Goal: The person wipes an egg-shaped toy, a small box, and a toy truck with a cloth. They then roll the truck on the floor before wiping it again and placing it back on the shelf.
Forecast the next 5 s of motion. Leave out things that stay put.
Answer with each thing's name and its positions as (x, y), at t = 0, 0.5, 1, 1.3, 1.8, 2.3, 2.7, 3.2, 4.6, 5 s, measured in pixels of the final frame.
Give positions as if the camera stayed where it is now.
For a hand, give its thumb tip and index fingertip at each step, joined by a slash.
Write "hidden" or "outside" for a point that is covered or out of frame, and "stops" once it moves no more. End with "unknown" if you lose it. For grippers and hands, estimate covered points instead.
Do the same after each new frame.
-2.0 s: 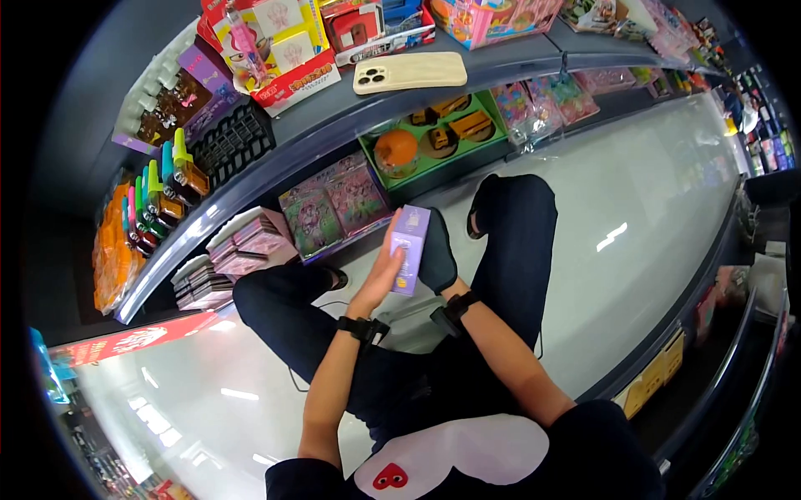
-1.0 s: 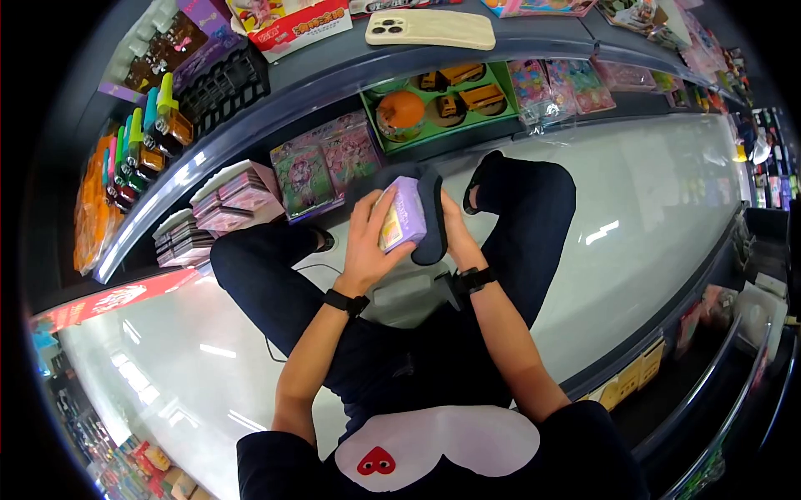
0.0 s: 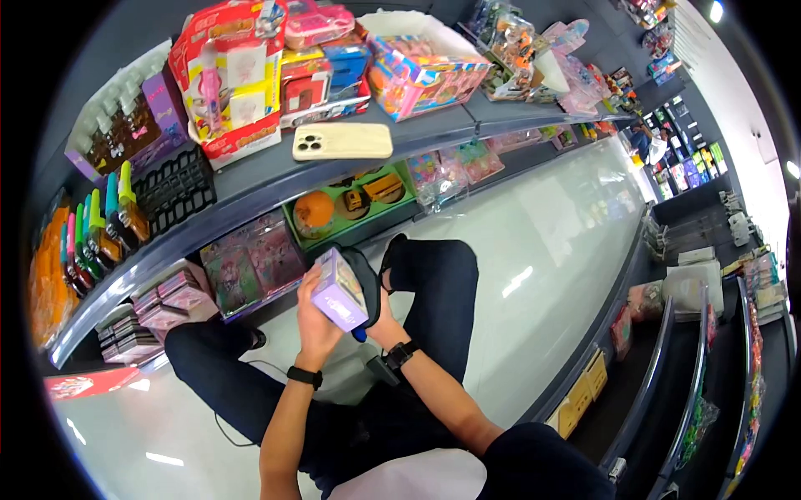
small purple box: (340, 290) (327, 292) (308, 291) (317, 282) (308, 305) (265, 264) (261, 252) stops
dark grey and blue cloth: (365, 285) (358, 292) (350, 305) (345, 317) (339, 291) (335, 293) (362, 275) (376, 269) (345, 300) (338, 304)
yellow toy dump truck: (374, 191) (374, 191) (374, 191) (374, 191) (374, 191) (374, 191) (374, 191) (377, 188) (311, 277) (308, 265)
left hand: (355, 307)/(317, 277) (347, 310)/(309, 273) (332, 307)/(281, 277) (331, 298)/(293, 260) (318, 294)/(290, 275) (272, 237)/(237, 239) (370, 214)/(371, 199) (369, 208)/(362, 192) (276, 294)/(271, 275) (271, 272)/(289, 267)
right hand: (355, 287)/(343, 280) (358, 276)/(337, 275) (319, 309)/(316, 278) (335, 293)/(317, 286) (334, 292)/(312, 296) (349, 279)/(329, 281) (374, 275)/(354, 272) (385, 273)/(366, 269) (358, 284)/(353, 274) (351, 283)/(345, 277)

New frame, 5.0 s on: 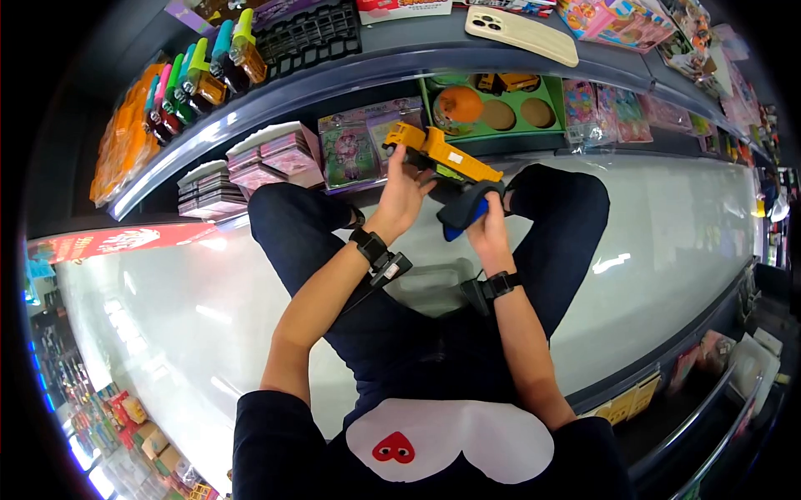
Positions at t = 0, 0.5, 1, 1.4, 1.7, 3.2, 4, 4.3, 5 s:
dark grey and blue cloth: (463, 206) (462, 205) (477, 195) (468, 188) (469, 201) (439, 206) (479, 207) (472, 219) (503, 208)
yellow toy dump truck: (443, 155) (428, 161) (421, 153) (420, 151) (443, 172) (399, 164) (451, 190) (448, 195) (481, 178)
left hand: (402, 147)/(423, 150) (407, 142)/(402, 137) (412, 143)/(384, 125) (420, 152)/(418, 146) (444, 180)/(439, 149) (389, 145)/(388, 137) (444, 202)/(450, 166) (445, 206)/(449, 169) (482, 196)/(481, 154)
right hand: (485, 188)/(480, 181) (456, 195)/(462, 179) (450, 198)/(456, 182) (443, 200)/(453, 189) (454, 204)/(455, 194) (436, 225)/(446, 222) (477, 192)/(485, 177) (475, 188)/(472, 177) (519, 163)/(512, 153)

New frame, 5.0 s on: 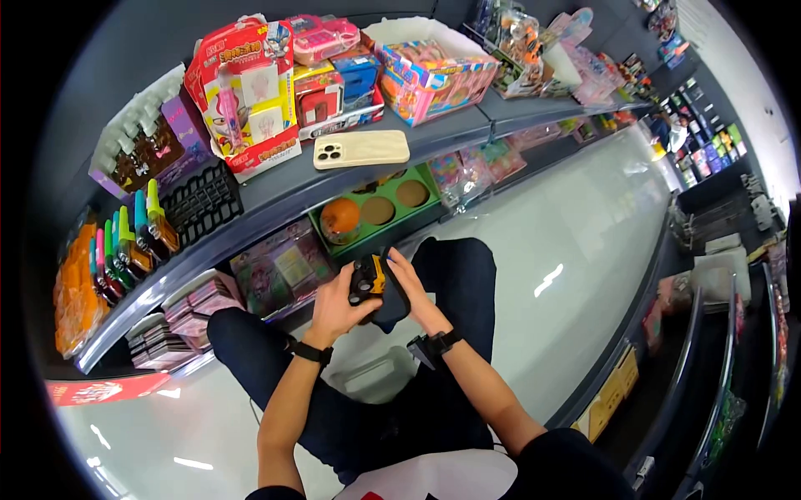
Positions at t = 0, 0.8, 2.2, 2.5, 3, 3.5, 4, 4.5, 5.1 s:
dark grey and blue cloth: (392, 299) (369, 317) (369, 300) (374, 281) (357, 313) (348, 314) (345, 327) (347, 320) (357, 309)
yellow toy dump truck: (368, 280) (343, 294) (344, 288) (344, 281) (334, 265) (329, 272) (325, 270) (310, 265) (340, 267)
left hand: (370, 296)/(358, 264) (321, 260)/(329, 267) (318, 256)/(337, 260) (327, 255)/(328, 258) (321, 261)/(321, 260) (314, 266)/(313, 266) (315, 264)/(306, 260) (303, 265)/(293, 264) (332, 266)/(320, 257)
right hand: (390, 258)/(384, 250) (352, 285)/(347, 290) (355, 280)/(360, 286) (379, 264)/(374, 262) (346, 296)/(338, 285) (337, 314)/(332, 308) (335, 317)/(336, 310) (339, 297)/(341, 305) (359, 272)/(344, 284)

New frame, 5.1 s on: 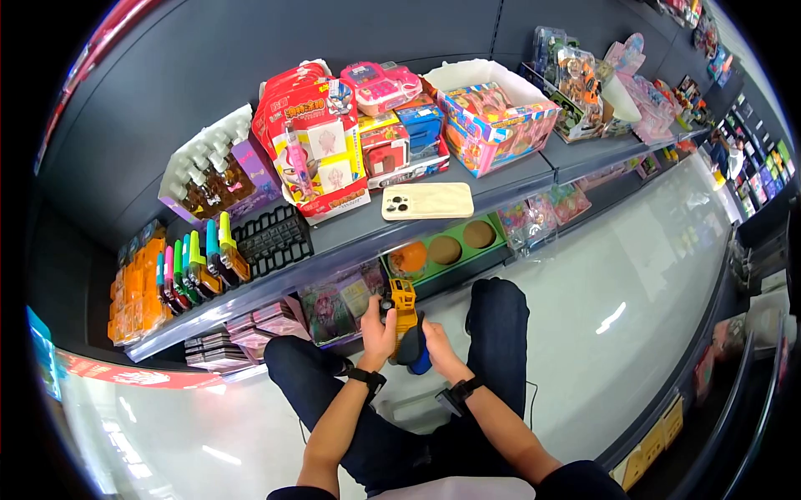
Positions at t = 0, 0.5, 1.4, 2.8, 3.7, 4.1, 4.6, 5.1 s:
dark grey and blue cloth: (414, 349) (416, 332) (427, 310) (438, 306) (439, 333) (424, 315) (427, 351) (405, 356)
yellow toy dump truck: (402, 310) (401, 302) (397, 294) (420, 321) (417, 344) (425, 338) (414, 343) (421, 331)
left hand: (395, 309)/(384, 298) (388, 305)/(379, 287) (388, 306)/(387, 293) (419, 334)/(409, 306) (401, 310)/(431, 325) (408, 304)/(403, 299) (396, 306)/(407, 299) (401, 309)/(400, 299)
right hand: (420, 315)/(404, 324) (422, 311)/(405, 314) (406, 330)/(422, 305) (415, 333)/(424, 297) (449, 306)/(427, 318) (442, 312)/(421, 311) (421, 321)/(416, 312) (426, 316)/(426, 312)

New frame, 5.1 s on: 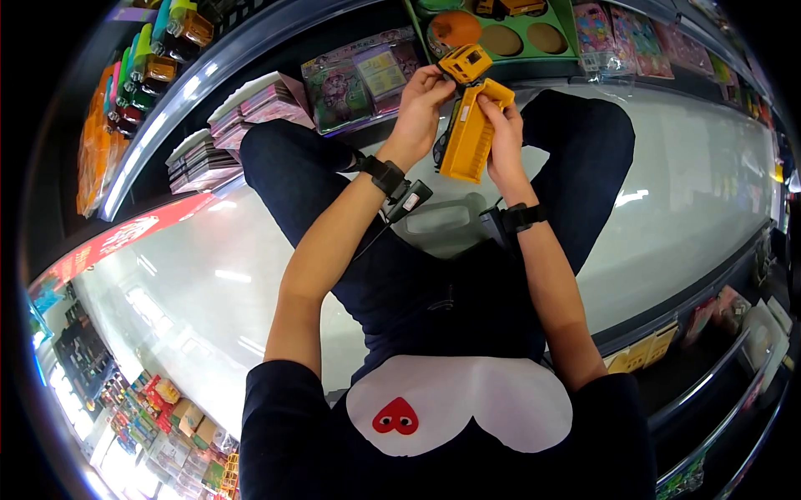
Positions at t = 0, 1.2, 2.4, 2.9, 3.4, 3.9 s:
dark grey and blue cloth: (442, 147) (446, 141) (489, 158) (427, 155) (483, 161) hidden
yellow toy dump truck: (472, 116) (481, 127) (474, 120) (458, 131) (465, 124) (494, 116)
left hand: (448, 78)/(448, 66) (438, 61)/(453, 75) (404, 50)/(456, 55) (418, 53)/(451, 52) (437, 70)/(455, 52) (459, 98)/(475, 76)
right hand: (484, 96)/(483, 91) (489, 111)/(474, 100) (472, 109)/(464, 107) (455, 113)/(444, 124) (468, 112)/(453, 115) (500, 94)/(481, 99)

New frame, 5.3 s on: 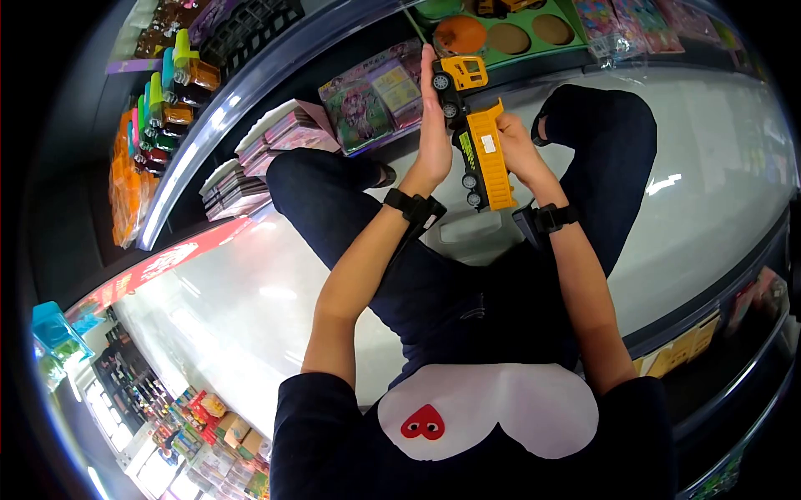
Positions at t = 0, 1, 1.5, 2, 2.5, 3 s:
dark grey and blue cloth: hidden hidden hidden hidden (483, 152) (450, 145)
yellow toy dump truck: (479, 137) (506, 122) (481, 133) (484, 131) (528, 114) (727, 185)
left hand: (436, 97)/(429, 48) (472, 123)/(431, 75) (439, 84)/(453, 71) (445, 88)/(451, 73) (492, 122)/(492, 112) (439, 124)/(449, 116)
right hand: (475, 120)/(468, 134) (504, 92)/(492, 103) (482, 111)/(474, 124) (486, 108)/(479, 121) (529, 108)/(522, 103) (709, 167)/(700, 148)

